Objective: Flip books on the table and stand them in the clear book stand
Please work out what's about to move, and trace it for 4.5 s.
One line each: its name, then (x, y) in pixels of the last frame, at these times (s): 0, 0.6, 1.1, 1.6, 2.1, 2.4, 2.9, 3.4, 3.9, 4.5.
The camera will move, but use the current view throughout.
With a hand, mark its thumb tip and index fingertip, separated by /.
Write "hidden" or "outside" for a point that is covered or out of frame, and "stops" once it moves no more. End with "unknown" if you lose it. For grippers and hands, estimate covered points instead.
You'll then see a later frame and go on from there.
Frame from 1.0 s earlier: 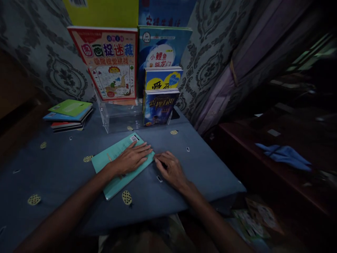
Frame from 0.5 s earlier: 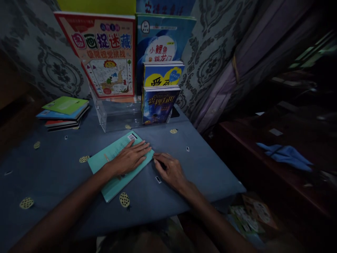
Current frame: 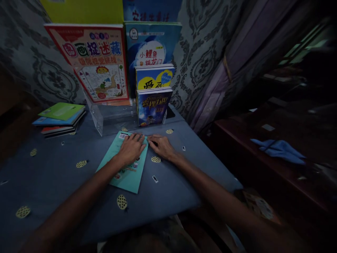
left hand: (145, 144)/(145, 137) (143, 141)/(141, 136) (141, 145)/(143, 138) (142, 150)/(147, 143) (143, 154)/(149, 146) (145, 166)/(152, 156) (148, 185)/(156, 172) (151, 203)/(158, 185) (135, 212)/(141, 190) (111, 220)/(115, 199)
right hand: (149, 142)/(145, 143) (144, 139)/(138, 138) (146, 151)/(139, 145) (149, 162)/(142, 155) (155, 182)/(145, 176) (155, 183)/(146, 176) (159, 192)/(150, 186) (163, 200)/(152, 193) (162, 200)/(149, 193) (127, 218)/(111, 207)

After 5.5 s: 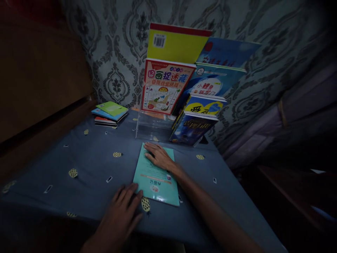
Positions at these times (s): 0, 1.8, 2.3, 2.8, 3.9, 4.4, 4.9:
teal Journey to the West book: (156, 173) (165, 153) (163, 155) (163, 154) (164, 153) (170, 94) (163, 122)
left hand: (139, 209)/(144, 192) (148, 133)/(155, 137) (145, 144)/(147, 142) (151, 156)/(148, 141) (154, 158)/(149, 138) (162, 97)/(157, 85) (152, 126)/(149, 111)
right hand: (145, 155)/(143, 146) (183, 153)/(180, 143) (178, 163)/(177, 154) unknown

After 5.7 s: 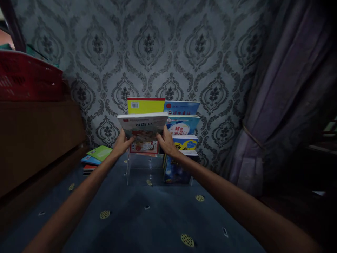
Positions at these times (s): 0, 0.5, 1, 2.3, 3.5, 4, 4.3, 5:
teal Journey to the West book: (144, 129) (145, 130) (146, 130) (146, 134) stops
right hand: (157, 133)/(155, 129) (160, 129)/(159, 118) (164, 123)/(160, 109) (160, 121)/(154, 119) (158, 128)/(152, 117) (157, 130)/(152, 118) (164, 132)/(158, 119) (158, 185)/(151, 177)

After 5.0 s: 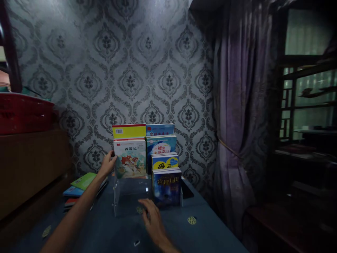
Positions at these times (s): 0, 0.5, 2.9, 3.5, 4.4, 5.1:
lime green book: (85, 181) (85, 181) hidden (82, 195) (83, 249) outside
left hand: (116, 155)/(118, 151) (100, 191)/(104, 185) unknown
right hand: (145, 210)/(138, 201) (140, 235)/(133, 230) (138, 237)/(131, 235) (138, 237)/(130, 236) (137, 238)/(128, 238) outside/(114, 252)

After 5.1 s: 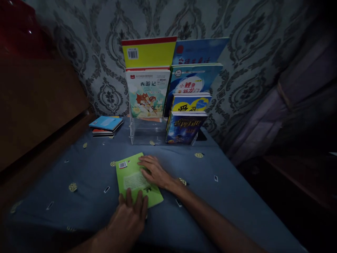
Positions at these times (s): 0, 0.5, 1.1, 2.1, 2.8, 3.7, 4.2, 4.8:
lime green book: (137, 181) (144, 172) (144, 176) (150, 170) (149, 168) stops
left hand: (138, 215)/(147, 198) (134, 199)/(151, 191) (142, 158)/(143, 152) (151, 138)/(148, 140) (152, 154)/(155, 151) (145, 152)/(148, 151) (150, 153)/(161, 149) (144, 152)/(147, 152)
right hand: (141, 170)/(135, 164) (146, 166)/(142, 157) (152, 161)/(153, 150) (160, 151)/(158, 142) (157, 158)/(155, 152) (157, 159)/(154, 153) (160, 156)/(155, 152) (160, 155)/(158, 149)

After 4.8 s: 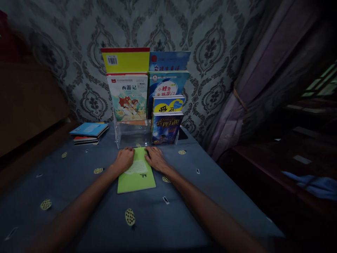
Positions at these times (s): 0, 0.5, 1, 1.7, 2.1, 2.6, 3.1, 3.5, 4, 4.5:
lime green book: (135, 169) (135, 169) (135, 169) (135, 170) (136, 170) (134, 170) (124, 175) (119, 175) stops
left hand: (131, 154)/(134, 154) (127, 154)/(129, 154) (131, 154)/(135, 152) (134, 155)/(138, 153) (135, 155)/(141, 151) (137, 156)/(145, 152) (150, 168)/(148, 161) (146, 165)/(145, 164) (144, 158)/(141, 163) (147, 165)/(144, 165)
right hand: (146, 155)/(144, 151) (146, 155)/(143, 148) (145, 155)/(143, 148) (146, 156)/(142, 149) (146, 156)/(142, 150) (147, 156)/(143, 150) (151, 152)/(146, 150) (151, 153)/(145, 152) (151, 150)/(145, 148) (148, 156)/(142, 157)

